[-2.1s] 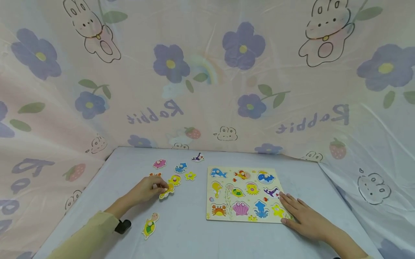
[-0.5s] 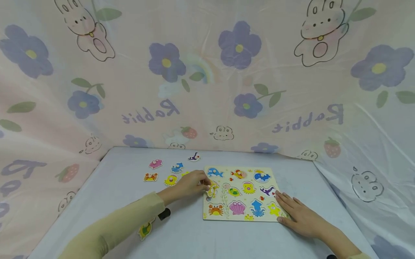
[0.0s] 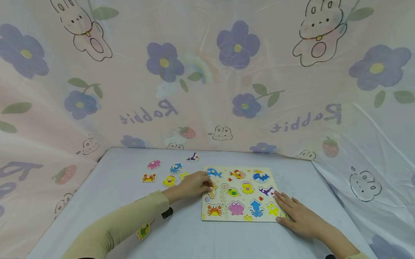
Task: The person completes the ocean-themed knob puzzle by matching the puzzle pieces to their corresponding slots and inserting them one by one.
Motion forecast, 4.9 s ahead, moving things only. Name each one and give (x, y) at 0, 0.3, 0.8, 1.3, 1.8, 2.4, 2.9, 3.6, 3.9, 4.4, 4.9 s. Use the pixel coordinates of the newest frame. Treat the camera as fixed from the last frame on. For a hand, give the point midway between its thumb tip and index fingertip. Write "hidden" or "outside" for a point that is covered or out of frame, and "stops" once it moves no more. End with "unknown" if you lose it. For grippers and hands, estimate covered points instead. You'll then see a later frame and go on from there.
left hand: (214, 190) (214, 191) (214, 191) (214, 191) (214, 191) (212, 186) (196, 178) (159, 208) (152, 228) (148, 232) (146, 232)

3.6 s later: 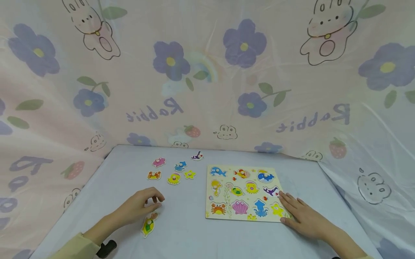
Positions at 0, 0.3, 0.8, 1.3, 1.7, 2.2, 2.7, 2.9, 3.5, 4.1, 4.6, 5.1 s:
green turtle puzzle piece: (149, 226) (149, 227) (149, 227) (149, 226) (149, 226) (160, 218) (178, 211) (185, 208) (206, 195) (226, 189) (236, 191) (237, 191)
left hand: (163, 205) (157, 225) (153, 228) (151, 228) (152, 226) (161, 219) (178, 212) (185, 209) (207, 197) (227, 191) (237, 192) (239, 192)

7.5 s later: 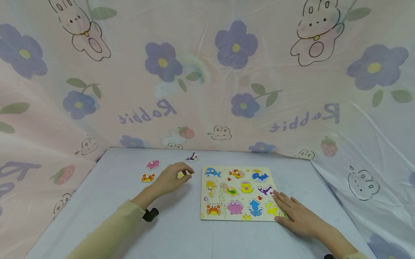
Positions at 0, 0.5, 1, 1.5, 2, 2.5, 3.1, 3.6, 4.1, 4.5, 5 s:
yellow octopus puzzle piece: (168, 181) (168, 181) (168, 181) (169, 181) (169, 182) (170, 181) (179, 180) (190, 178) (203, 180) (216, 181) (233, 186)
left hand: (193, 176) (169, 177) (170, 180) (171, 182) (171, 181) (172, 181) (180, 179) (193, 178) (206, 179) (219, 182) (237, 186)

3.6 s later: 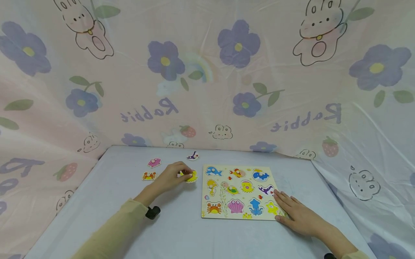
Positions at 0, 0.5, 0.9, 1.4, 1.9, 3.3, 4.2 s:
yellow octopus puzzle piece: (191, 177) (204, 178) (217, 180) (234, 185) (246, 188) stops
left hand: (194, 177) (207, 178) (220, 180) (238, 184) (249, 189) (251, 187) (238, 169)

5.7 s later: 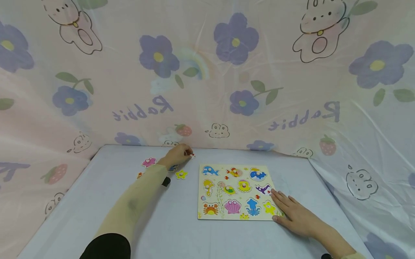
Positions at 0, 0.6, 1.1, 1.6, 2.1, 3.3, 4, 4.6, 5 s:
purple whale puzzle piece: (191, 156) (191, 156) (194, 157) (205, 161) (223, 169) (265, 189) (266, 191) stops
left hand: (193, 157) (193, 157) (198, 158) (208, 162) (226, 169) (266, 190) (268, 193) stops

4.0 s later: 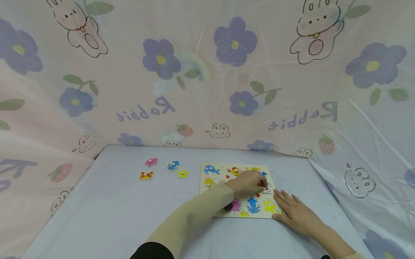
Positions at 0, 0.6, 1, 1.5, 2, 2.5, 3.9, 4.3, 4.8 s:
left hand: (268, 191) (270, 192) (270, 193) (270, 192) (266, 184) (239, 172) (147, 174) stops

